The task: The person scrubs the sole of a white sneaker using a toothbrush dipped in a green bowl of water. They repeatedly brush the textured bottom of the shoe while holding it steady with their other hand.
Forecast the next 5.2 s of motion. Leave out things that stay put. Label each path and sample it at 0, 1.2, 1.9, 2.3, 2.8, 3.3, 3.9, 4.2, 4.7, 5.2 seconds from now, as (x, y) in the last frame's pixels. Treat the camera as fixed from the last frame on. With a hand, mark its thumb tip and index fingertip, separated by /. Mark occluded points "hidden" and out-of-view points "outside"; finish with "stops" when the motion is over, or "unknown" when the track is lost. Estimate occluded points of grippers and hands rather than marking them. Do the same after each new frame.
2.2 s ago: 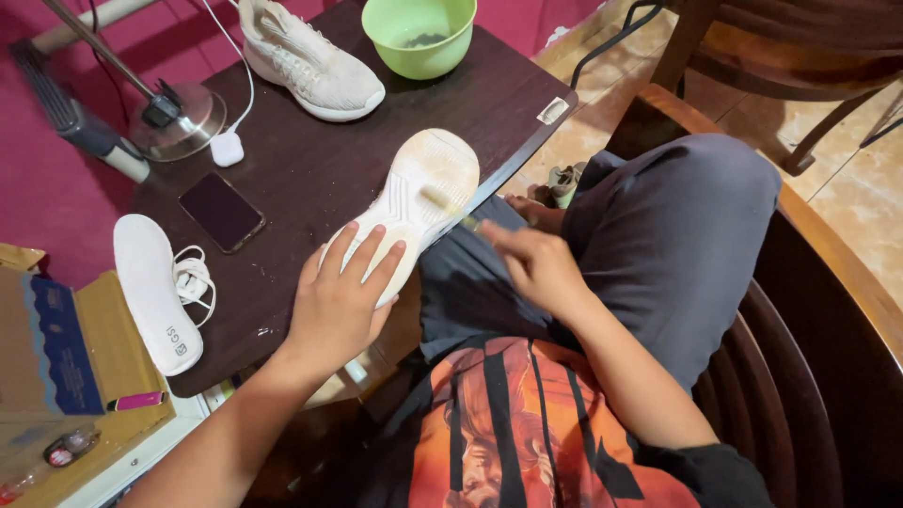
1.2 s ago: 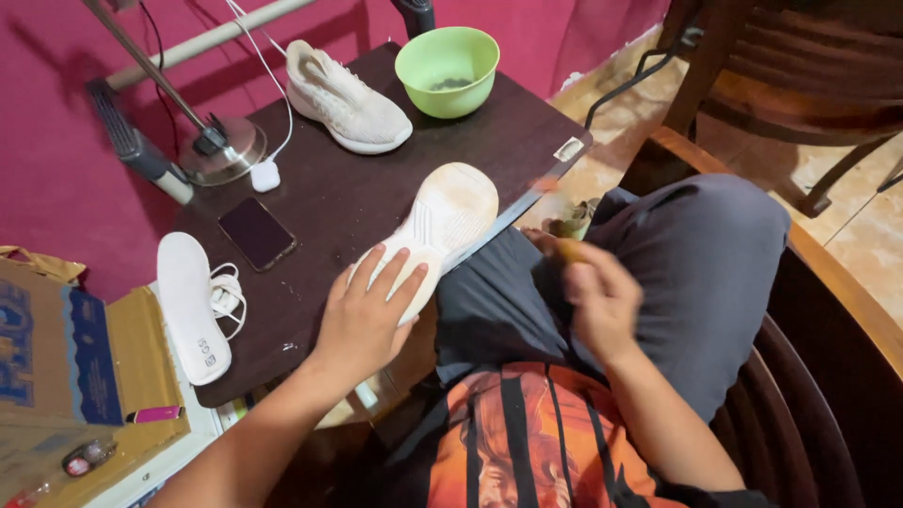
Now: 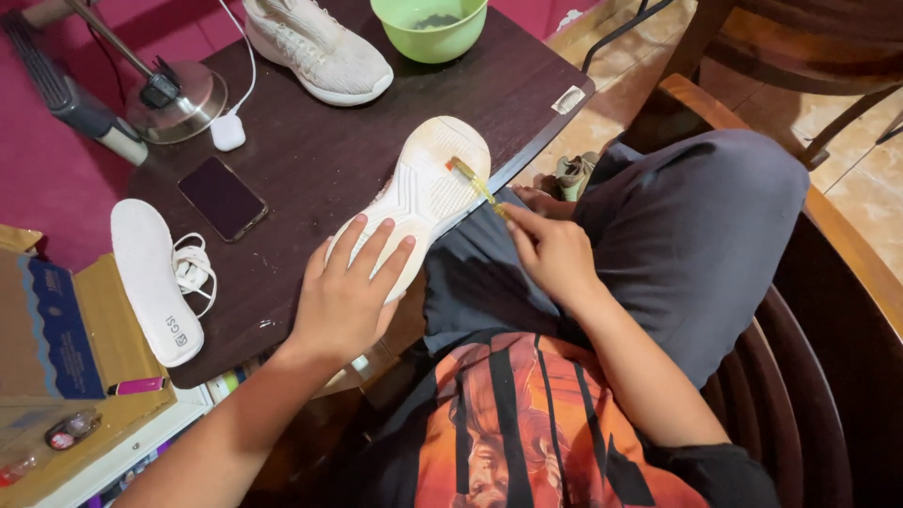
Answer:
yellow toothbrush: (484, 192) (484, 225) (483, 186) (469, 182) (469, 167) (462, 177) (609, 51) (462, 172) (468, 151) (481, 187)
left hand: (400, 289)/(410, 242) (396, 291)/(408, 242) (398, 288)/(407, 241) (399, 287)/(408, 240) (397, 288)/(409, 242) (380, 288)/(405, 246) (390, 297)/(406, 251) (395, 290)/(410, 250) stops
right hand: (514, 228)/(503, 209) (517, 260)/(500, 241) (504, 216)/(492, 202) (492, 207)/(484, 196) (492, 195)/(483, 181) (479, 198)/(468, 187) (615, 108)/(617, 67) (494, 196)/(487, 191) (488, 180)/(477, 157) (500, 217)/(488, 196)

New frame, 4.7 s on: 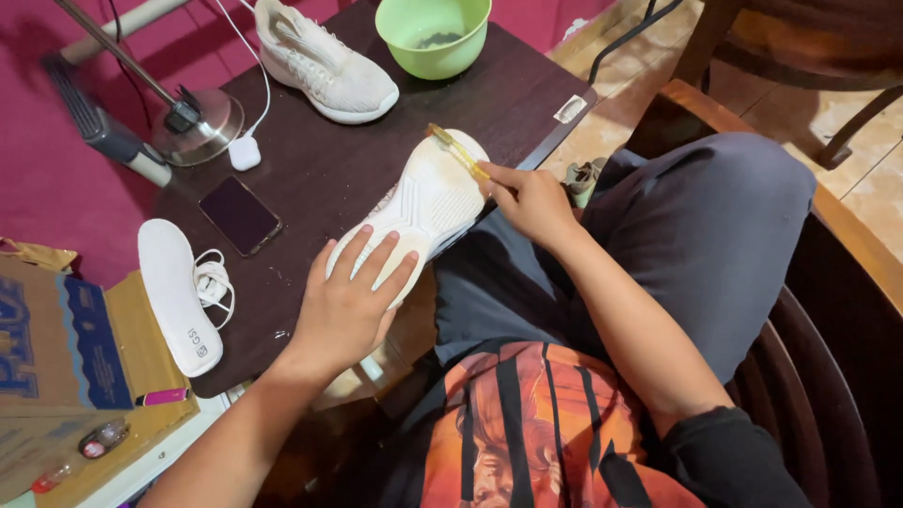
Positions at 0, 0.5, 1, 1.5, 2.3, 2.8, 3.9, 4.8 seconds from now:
yellow toothbrush: (468, 161) (482, 195) (487, 217) (471, 234) (455, 247) (451, 247) (436, 234) (442, 242)
right hand: (489, 188)/(478, 166) (502, 224)/(489, 203) (507, 247)/(493, 226) (501, 260)/(487, 242) (492, 281)/(472, 257) (490, 278)/(469, 256) (465, 262)/(451, 245) (476, 270)/(460, 249)

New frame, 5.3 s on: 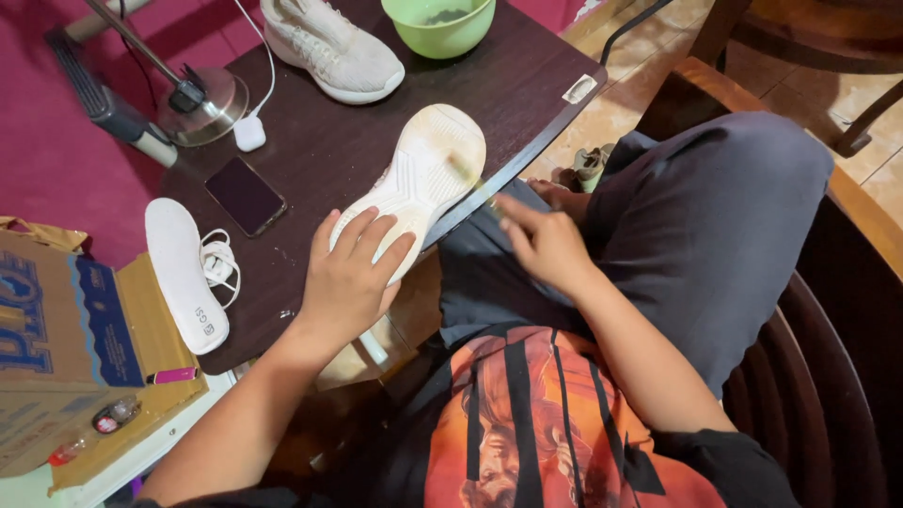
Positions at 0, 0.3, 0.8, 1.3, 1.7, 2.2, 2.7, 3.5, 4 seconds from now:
white sneaker with stained sole: (408, 193) (401, 193) (389, 195) (379, 195) (373, 204) stops
yellow toothbrush: (485, 195) (477, 210) (470, 215) (475, 207) (485, 206) (491, 201) (474, 214) (478, 198) (474, 209)
left hand: (398, 266)/(409, 237) (385, 276)/(401, 233) (369, 274)/(377, 242) (367, 266)/(385, 219) (363, 269)/(389, 218) (365, 261)/(394, 223) (368, 266)/(396, 227) stops
right hand: (507, 227)/(494, 202) (503, 235)/(487, 219) (493, 238)/(481, 227) (504, 236)/(488, 222) (510, 241)/(492, 208) (512, 235)/(494, 206) (494, 235)/(487, 205) (492, 228)/(483, 206) (489, 241)/(477, 217)

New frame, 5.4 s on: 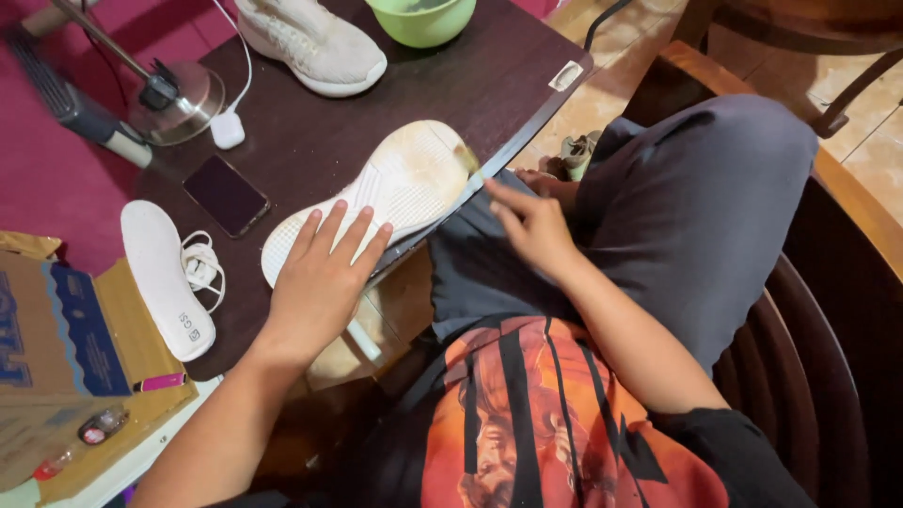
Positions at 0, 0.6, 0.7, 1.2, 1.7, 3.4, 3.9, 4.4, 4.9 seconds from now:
white sneaker with stained sole: (367, 203) (369, 206) (369, 206) (369, 206) (371, 203) (355, 190) (376, 191) (379, 196) (389, 202)
yellow toothbrush: (487, 183) (489, 186) (491, 183) (477, 189) (454, 193) outside (466, 172) (480, 184) (471, 192)
left hand: (351, 275)/(384, 229) (357, 279)/(381, 231) (357, 278)/(377, 232) (358, 275)/(380, 232) (362, 270)/(384, 233) (355, 249)/(374, 225) (377, 257)/(394, 219) (380, 269)/(393, 231) (376, 279)/(391, 243)
right hand: (495, 209)/(484, 185) (499, 217)/(487, 189) (502, 213)/(492, 186) (488, 216)/(475, 195) (472, 219)/(454, 202) outside (504, 203)/(486, 177) (506, 222)/(485, 182) (504, 225)/(485, 195)

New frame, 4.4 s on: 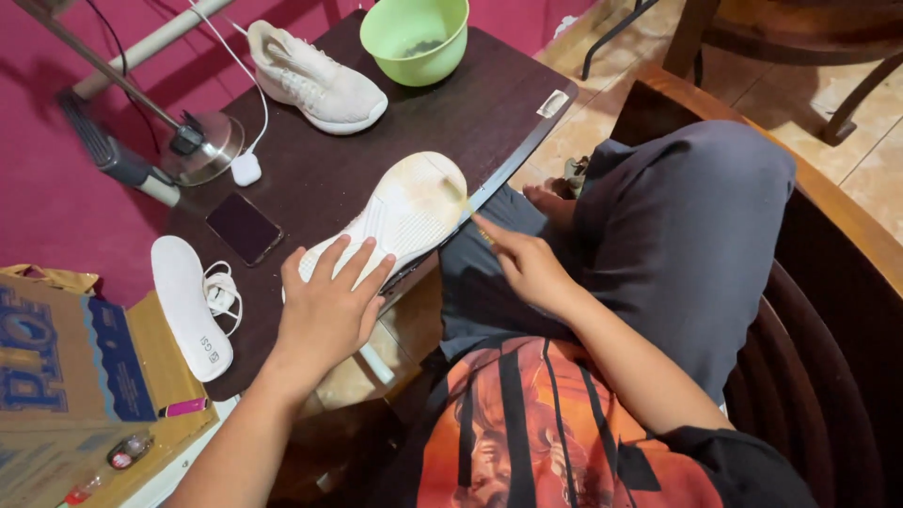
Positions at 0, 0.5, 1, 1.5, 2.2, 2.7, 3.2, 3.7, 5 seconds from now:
yellow toothbrush: (471, 214) (464, 222) (454, 226) (446, 226) (470, 207) (462, 212) (458, 242) (468, 231) (466, 137)
left hand: (379, 296)/(391, 261) (376, 306)/(389, 272) (374, 311)/(389, 278) (374, 311)/(389, 276) (373, 312)/(387, 277) (372, 310)/(386, 275) (372, 309)/(386, 274) (374, 309)/(385, 270) (362, 307)/(386, 263)
right hand: (498, 249)/(476, 213) (497, 252)/(477, 224) (483, 251)/(462, 224) (480, 244)/(460, 224) (484, 240)/(466, 222) (483, 242)/(462, 218) (485, 259)/(466, 234) (490, 258)/(474, 233) (522, 144)/(472, 120)

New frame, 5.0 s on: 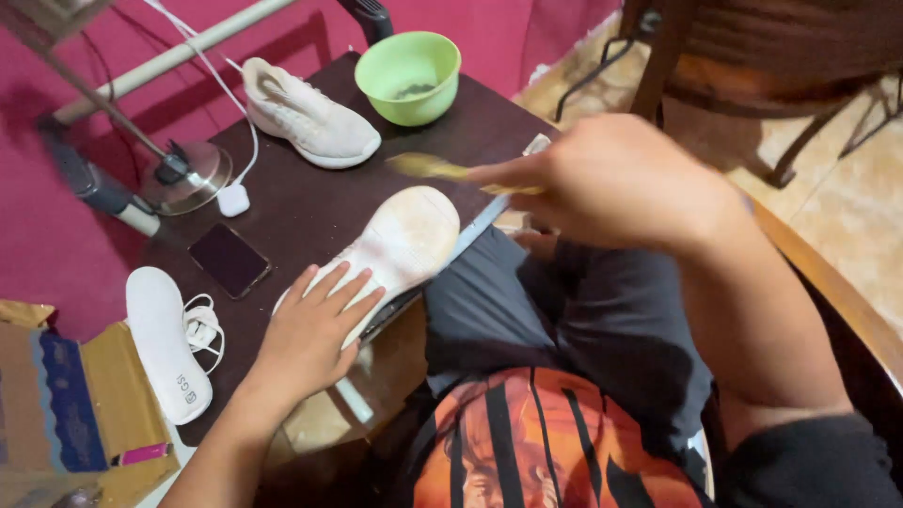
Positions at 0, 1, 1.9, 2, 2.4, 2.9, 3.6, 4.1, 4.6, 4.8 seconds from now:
yellow toothbrush: (473, 176) (478, 240) (430, 244) (434, 228) (409, 258) (438, 241) (452, 220) (455, 227) (442, 247) (462, 240)
right hand: (525, 185)/(478, 162) (485, 270)/(472, 248) (451, 274)/(445, 263) (447, 269)/(443, 262) (434, 268)/(431, 259) (450, 265)/(438, 249) (456, 254)/(451, 241) (462, 266)/(454, 252) (462, 279)/(449, 259) (471, 271)/(460, 251)

